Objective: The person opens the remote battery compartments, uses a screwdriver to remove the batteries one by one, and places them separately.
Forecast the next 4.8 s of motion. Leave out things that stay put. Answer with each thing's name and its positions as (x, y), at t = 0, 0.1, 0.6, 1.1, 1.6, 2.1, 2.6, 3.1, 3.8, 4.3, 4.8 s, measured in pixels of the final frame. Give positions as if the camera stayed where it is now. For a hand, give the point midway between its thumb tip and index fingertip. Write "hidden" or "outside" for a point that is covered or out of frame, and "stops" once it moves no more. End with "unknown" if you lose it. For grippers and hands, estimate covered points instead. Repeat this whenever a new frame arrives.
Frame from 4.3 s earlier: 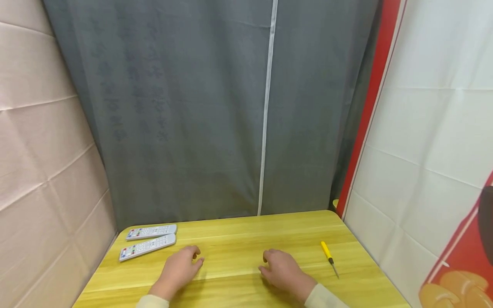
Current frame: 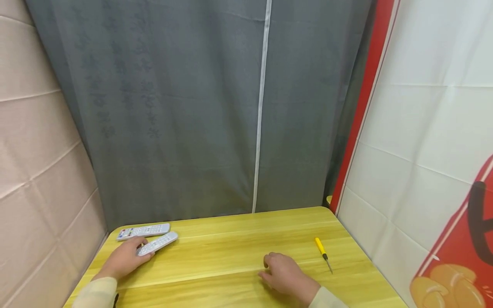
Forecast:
light gray remote control: (151, 246) (155, 246) (168, 241) (179, 243) (198, 248) (216, 251) (229, 252) (237, 254) (240, 254) stops
left hand: (149, 254) (151, 253) (167, 246) (178, 249) (197, 254) (212, 257) (224, 258) (234, 260) (239, 260) stops
right hand: (262, 275) (262, 275) (262, 273) (261, 271) (258, 265) (253, 257) (245, 255) (243, 256) (245, 259) stops

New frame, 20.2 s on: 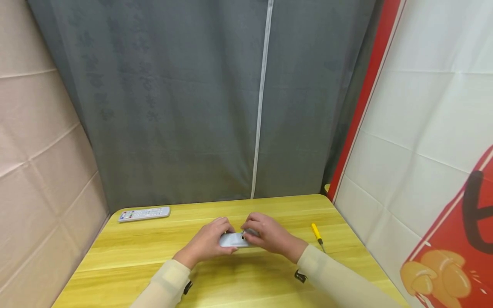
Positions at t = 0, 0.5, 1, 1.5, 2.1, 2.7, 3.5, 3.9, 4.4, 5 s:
light gray battery cover: (251, 232) (257, 222) (266, 211) (270, 203) hidden hidden hidden hidden hidden hidden
right hand: (242, 236) (251, 224) (263, 214) (267, 206) (274, 200) (278, 195) (277, 195) (276, 201) (276, 206) (277, 206)

